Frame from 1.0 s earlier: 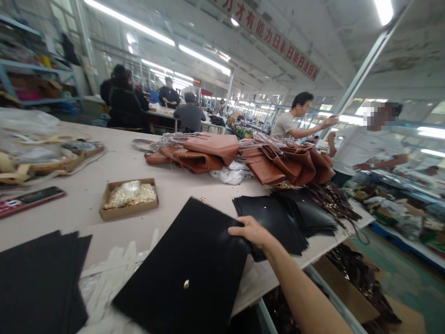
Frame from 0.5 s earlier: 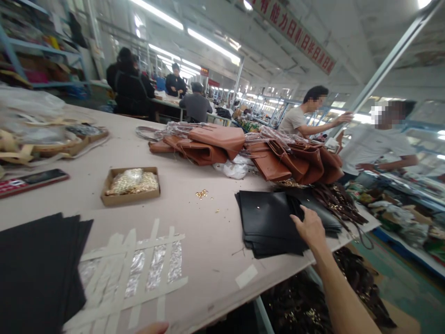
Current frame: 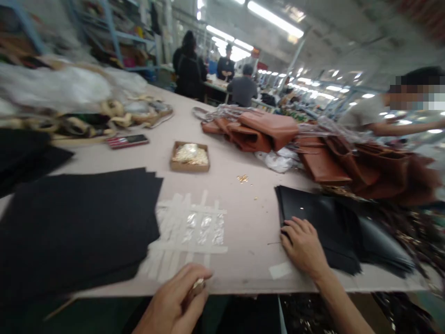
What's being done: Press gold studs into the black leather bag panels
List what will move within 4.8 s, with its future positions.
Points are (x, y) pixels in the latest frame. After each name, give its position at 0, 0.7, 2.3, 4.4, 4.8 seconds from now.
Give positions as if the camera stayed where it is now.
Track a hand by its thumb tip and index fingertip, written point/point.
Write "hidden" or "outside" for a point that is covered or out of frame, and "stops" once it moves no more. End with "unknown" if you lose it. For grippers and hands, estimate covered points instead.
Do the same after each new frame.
black leather panel: (78, 227) (78, 227) hidden (211, 237) (209, 239)
handful of gold studs: (198, 286) (165, 293) outside hidden hidden
left hand: (204, 297)/(212, 285) (167, 296)/(176, 312) (85, 329)/(83, 314) (197, 285)/(219, 250) (202, 287)/(216, 258)
right hand: (282, 237)/(281, 233) (176, 290)/(161, 299) unknown

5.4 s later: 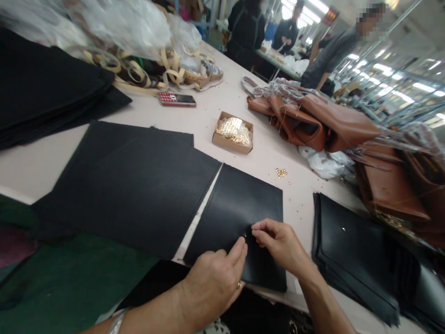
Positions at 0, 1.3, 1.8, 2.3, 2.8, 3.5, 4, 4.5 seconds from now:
black leather panel: (240, 221) (237, 223) (267, 230) (362, 257) (353, 249) stops
black leather panel: (146, 193) (146, 193) (146, 193) (146, 193) (146, 193) (146, 193) (146, 193) (132, 232)
handful of gold studs: hidden hidden hidden (237, 267) (232, 261) (174, 252) (125, 243) (51, 286)
left hand: (238, 280)/(247, 249) (223, 264)/(244, 256) unknown
right hand: (257, 230)/(253, 230) (254, 227)/(260, 221) (297, 234)/(293, 214) (400, 280)/(406, 271) (242, 275)/(233, 263) (205, 258)/(195, 255) (157, 217)/(154, 216) (172, 203)/(170, 203)

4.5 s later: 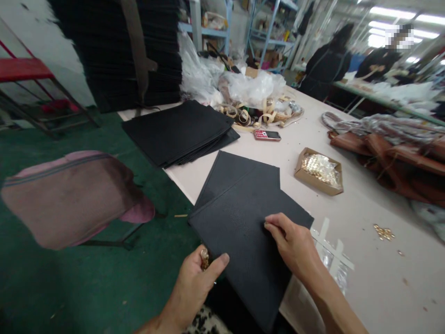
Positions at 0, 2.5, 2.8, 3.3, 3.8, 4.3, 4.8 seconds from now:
black leather panel: (249, 241) (315, 281) (326, 285) (327, 277) (329, 278) (325, 275) (314, 267)
left hand: (231, 256)/(230, 257) (311, 316)/(336, 312) outside/(345, 320) outside/(348, 328) outside/(349, 329) outside/(347, 332) unknown
right hand: (270, 225)/(266, 224) (407, 252)/(396, 246) (412, 250)/(406, 245) (357, 313)/(347, 311) (349, 308)/(345, 313) (343, 306)/(352, 307) (406, 327)/(398, 300)

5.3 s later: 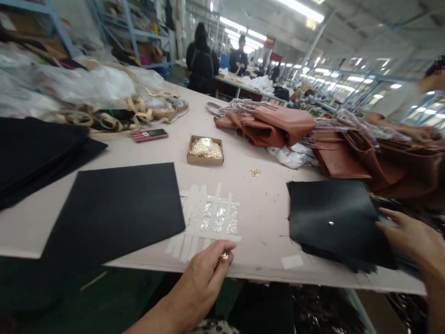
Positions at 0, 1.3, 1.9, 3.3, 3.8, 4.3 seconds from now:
black leather panel: (118, 212) (97, 217) (124, 245) (183, 196) (218, 221) (218, 222)
handful of gold studs: (225, 256) (121, 308) (97, 299) hidden hidden hidden
left hand: (230, 256)/(237, 252) (145, 289)/(151, 283) (131, 271)/(129, 287) (168, 266)/(182, 213) (206, 262)/(225, 235) (207, 269)/(223, 243)
right hand: (373, 216)/(375, 210) (149, 210)/(146, 214) (172, 250)/(169, 257) unknown

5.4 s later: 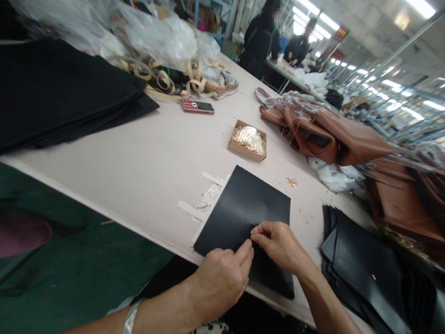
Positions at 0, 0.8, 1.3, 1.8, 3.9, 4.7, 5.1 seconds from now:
black leather panel: (247, 223) (244, 221) (251, 218) (379, 269) (393, 277) hidden hidden
stack of black leather panels: (369, 276) (369, 276) (369, 276) (369, 276) (392, 284) (392, 284) (401, 284)
left hand: (245, 274)/(255, 250) (235, 262)/(251, 252) unknown
right hand: (254, 235)/(252, 240) (261, 230)/(267, 225) (292, 230)/(290, 212) (430, 301)/(423, 283) outside outside outside/(395, 312)

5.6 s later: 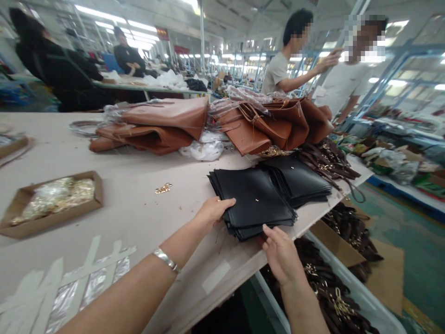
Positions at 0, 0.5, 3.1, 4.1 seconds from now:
stack of black leather panels: (252, 202) (251, 198) (321, 128) hidden
left hand: (236, 199)/(228, 205) (238, 200)/(235, 206) (218, 202)/(219, 207) (221, 204)/(221, 207)
right hand: (263, 225)/(270, 231) (261, 221)/(264, 214) (335, 134)/(337, 132) unknown

